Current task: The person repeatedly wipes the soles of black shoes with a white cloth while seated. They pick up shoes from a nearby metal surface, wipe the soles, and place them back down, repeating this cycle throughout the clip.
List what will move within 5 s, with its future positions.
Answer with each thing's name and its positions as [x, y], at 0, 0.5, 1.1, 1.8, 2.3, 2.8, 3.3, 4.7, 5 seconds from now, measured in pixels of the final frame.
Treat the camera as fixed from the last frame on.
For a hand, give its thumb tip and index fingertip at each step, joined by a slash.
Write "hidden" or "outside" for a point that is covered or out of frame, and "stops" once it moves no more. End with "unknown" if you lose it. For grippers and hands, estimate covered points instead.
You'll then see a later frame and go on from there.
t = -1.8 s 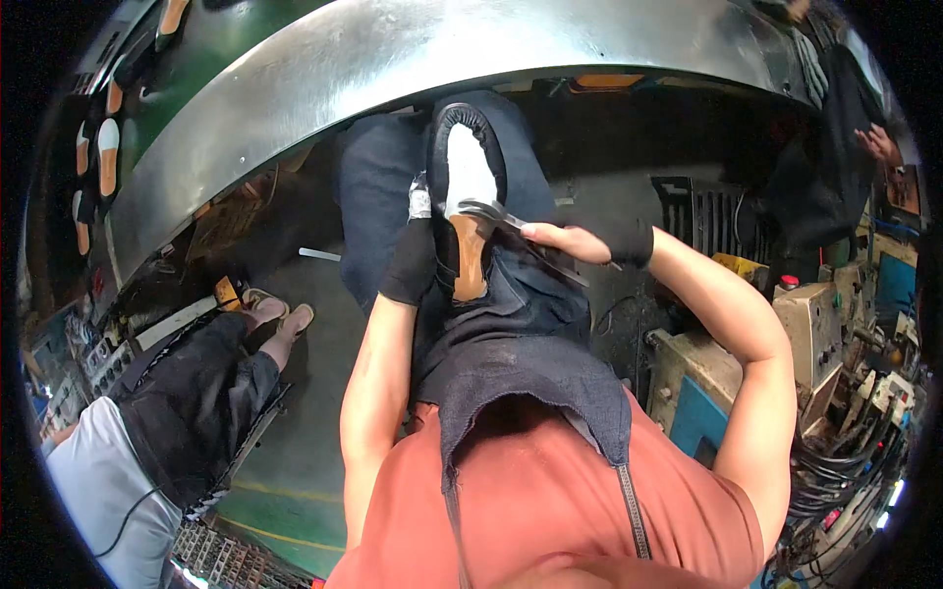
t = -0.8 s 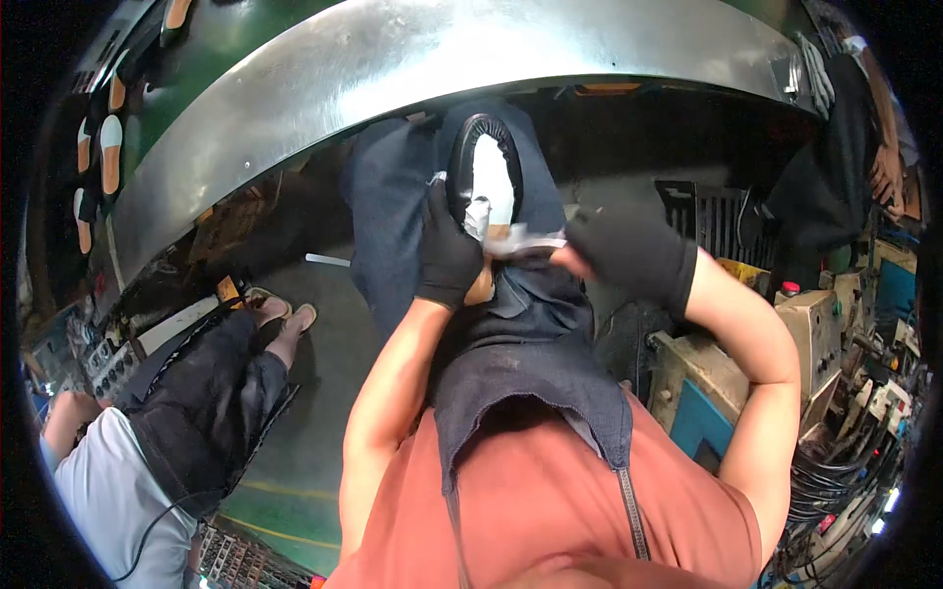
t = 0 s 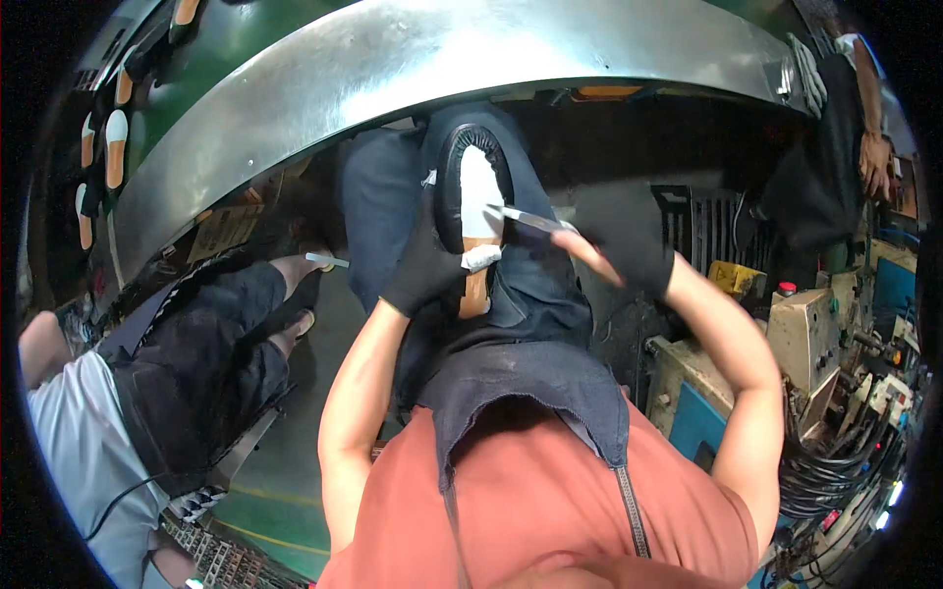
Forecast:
metal lasting pliers: [530, 221] [540, 216] [519, 184] [577, 191] [478, 222] [469, 238] hidden [506, 223] [528, 239]
black shoe with white and tan sole: [476, 214] outside [262, 22] stops
black shoe with white and tan sole: hidden outside outside [415, 266] [468, 219] [449, 194] [456, 284] [483, 221] [489, 215]
left hand: [498, 252]/[453, 174] outside outside [410, 251]/[381, 201] [415, 135]/[472, 146] [410, 170]/[457, 163] [424, 256]/[445, 232] [459, 274]/[454, 226] [472, 208]/[454, 184]
right hand: [555, 243]/[570, 248] [544, 233]/[537, 263] [526, 187]/[517, 212] [581, 214]/[559, 243] [497, 239]/[465, 258] [473, 263]/[462, 258] [521, 376]/[500, 353] [526, 236]/[550, 237] [541, 236]/[561, 263]

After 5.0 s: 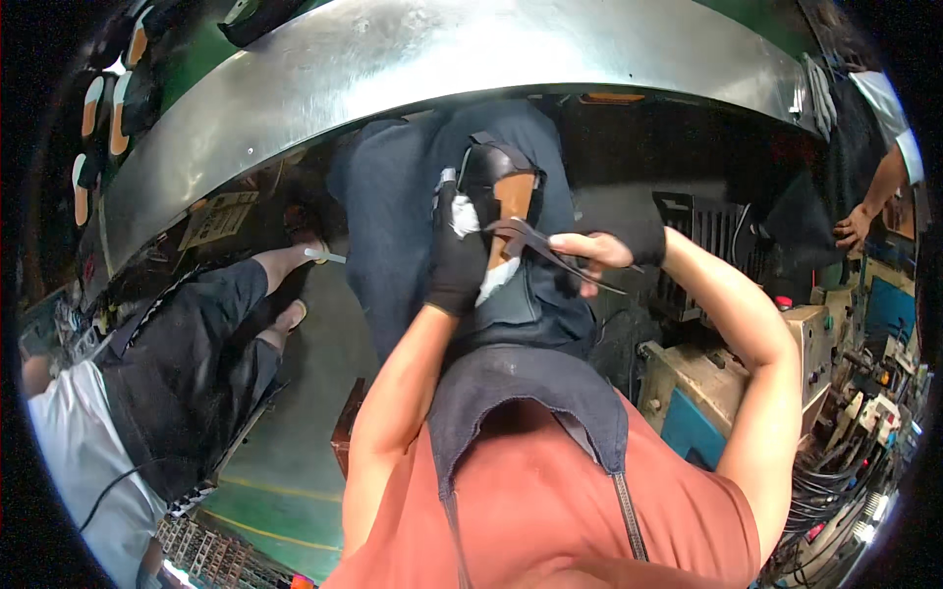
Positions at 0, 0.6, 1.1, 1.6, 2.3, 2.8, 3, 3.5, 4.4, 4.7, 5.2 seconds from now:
metal lasting pliers: [533, 241] [524, 262] [515, 268] [517, 280] [556, 255] [523, 237] [511, 258] [478, 274] [483, 328] [544, 240] [544, 235]
black shoe with white and tan sole: [500, 218] [475, 219] [488, 212] [488, 213] [487, 194] [485, 185] [467, 180] [465, 187] [481, 191] [487, 209] [481, 216]
left hand: [476, 208]/[457, 182] [493, 291]/[458, 258] [477, 255]/[475, 248] [509, 278]/[478, 237] [480, 237]/[434, 192] [476, 227]/[456, 196] [471, 215]/[449, 187] [435, 219]/[438, 209] [499, 229]/[474, 185] [491, 223]/[492, 197] [505, 256]/[474, 203]
right hand: [548, 239]/[566, 266] [543, 278]/[554, 278] [536, 279]/[552, 267] [521, 303]/[544, 287] [578, 283]/[583, 293] [543, 247]/[562, 242] [533, 272]/[552, 258] [517, 300]/[526, 285] [519, 274]/[538, 259] [568, 262]/[574, 259] [560, 266]/[559, 286]

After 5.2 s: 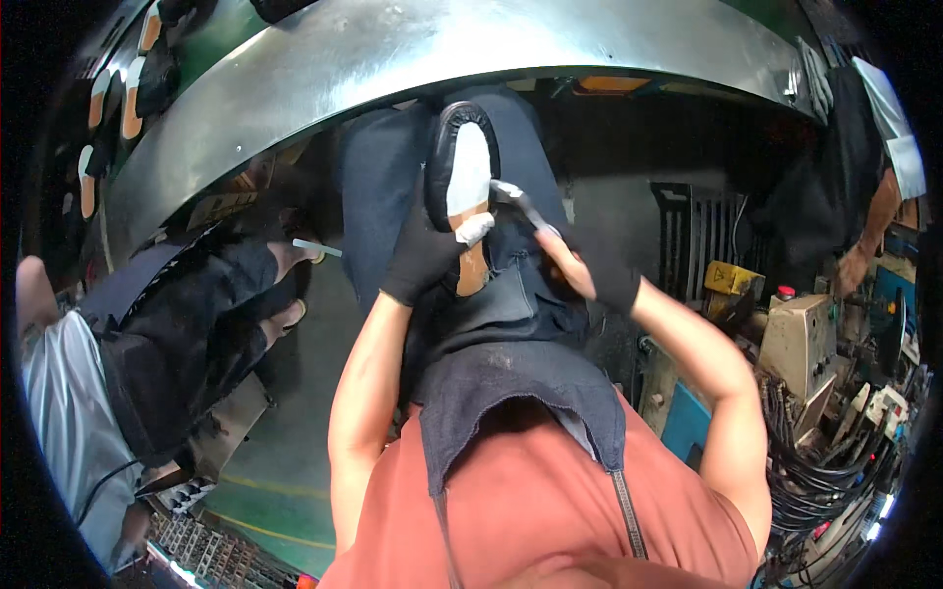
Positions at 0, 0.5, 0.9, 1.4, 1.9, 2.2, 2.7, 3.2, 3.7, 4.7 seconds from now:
metal lasting pliers: [523, 208] [521, 224] [509, 188] [522, 180] [524, 181] [475, 227] [497, 184] [483, 179] [479, 169] [470, 192]
black shoe with white and tan sole: [466, 194] outside outside stops
black shoe with white and tan sole: hidden outside outside outside [399, 224] [431, 200] [451, 194] [444, 184] [443, 181] [436, 169]
left hand: [485, 231]/[457, 180] outside outside outside [394, 192]/[385, 152] [436, 119]/[454, 127] [434, 107]/[471, 122] [424, 99]/[468, 120] [438, 91]/[475, 110] [424, 124]/[456, 118]
right hand: [538, 238]/[541, 261] [529, 240]/[520, 264] [515, 194]/[505, 217] [527, 181]/[514, 204] [538, 211]/[509, 248] [499, 253]/[484, 287] [521, 202]/[496, 214] [508, 205]/[485, 218] [485, 197]/[480, 232] [469, 224]/[466, 238]

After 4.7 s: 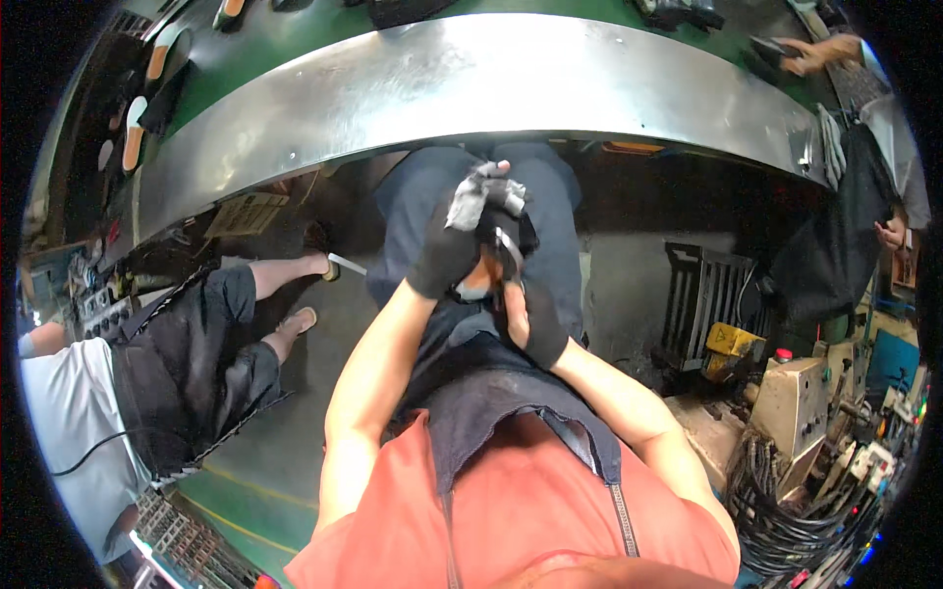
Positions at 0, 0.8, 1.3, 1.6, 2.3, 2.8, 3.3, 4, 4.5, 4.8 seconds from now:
metal lasting pliers: [508, 256] hidden hidden [508, 293] [511, 254] [530, 241] [524, 297] [479, 276] [508, 285] [605, 306]
black shoe with white and tan sole: [489, 243] [480, 314] [491, 332] [482, 265] [500, 252] [486, 250] [495, 259] [503, 247] [503, 250] [452, 312]
left hand: [480, 193]/[509, 188] [515, 337]/[466, 265] [457, 285]/[481, 261] [462, 273]/[456, 239] [501, 288]/[466, 252] [480, 237]/[452, 211] [469, 295]/[488, 296] [498, 296]/[491, 278] [506, 320]/[483, 278] [429, 333]/[397, 279]
right hand: [505, 288]/[498, 298] [529, 401]/[527, 370] [530, 383]/[531, 358] [526, 326]/[522, 318] [533, 269]/[559, 264] [543, 262]/[576, 256] [542, 310]/[559, 321] [520, 306]/[532, 303] [527, 311]/[539, 316] [598, 335]/[590, 353]

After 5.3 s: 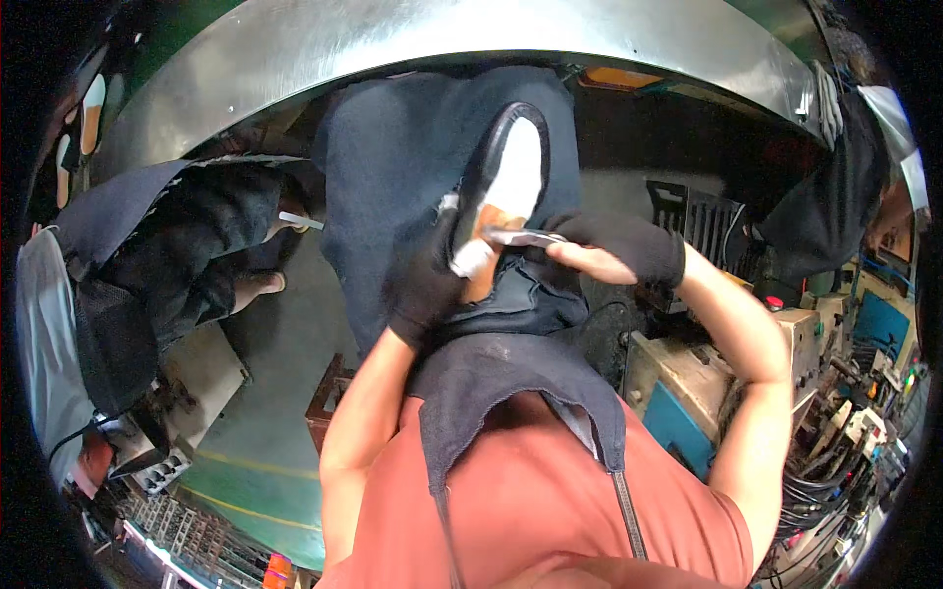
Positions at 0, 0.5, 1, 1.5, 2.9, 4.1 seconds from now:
metal lasting pliers: [525, 237] [513, 241] [488, 249] [512, 213] [543, 222] [509, 173]
black shoe with white and tan sole: [501, 199] [480, 182] [464, 178] [489, 184] [472, 167] outside
left hand: [482, 253]/[456, 207] [470, 221]/[430, 181] [421, 180]/[442, 177] [468, 197]/[472, 177] [484, 128]/[486, 105] outside
right hand: [553, 256]/[562, 258] [545, 246]/[563, 251] [520, 270]/[531, 263] [548, 243]/[563, 226] [547, 242]/[517, 276] [522, 175]/[491, 211]

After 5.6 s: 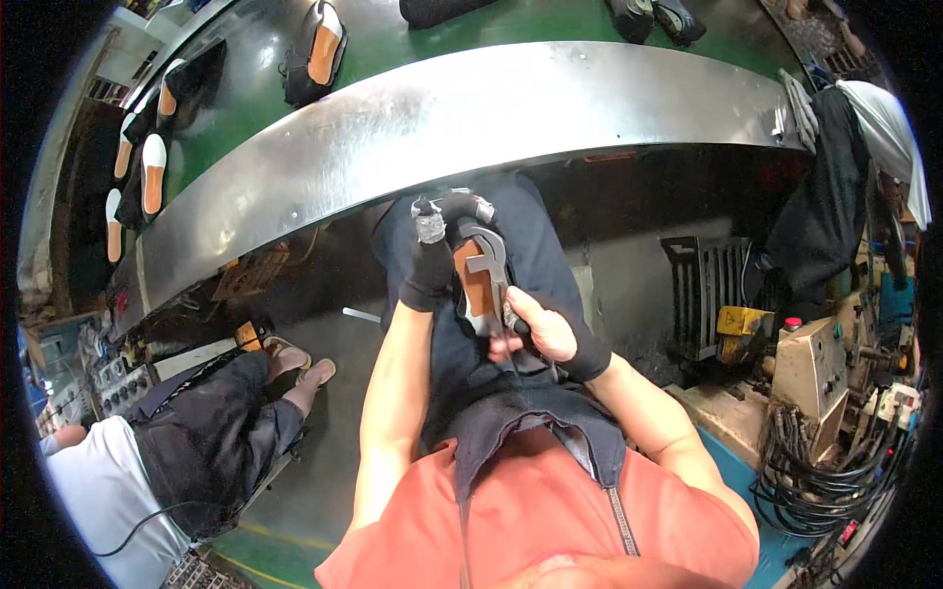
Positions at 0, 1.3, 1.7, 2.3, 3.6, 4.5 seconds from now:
metal lasting pliers: [492, 269] hidden [522, 287] [531, 258] [543, 307] [557, 309]
black shoe with white and tan sole: [474, 272] [501, 336] [491, 293] [505, 294] [505, 283] [510, 280]
left hand: [427, 208]/[484, 216] [472, 301]/[488, 282] [486, 306]/[461, 278] [489, 339]/[475, 305] [497, 331]/[498, 322] [509, 320]/[468, 280]
right hand: [512, 288]/[491, 318] [548, 397]/[534, 373] [534, 334]/[532, 341] [547, 272]/[533, 291] [561, 322]/[565, 329] [584, 333]/[586, 342]

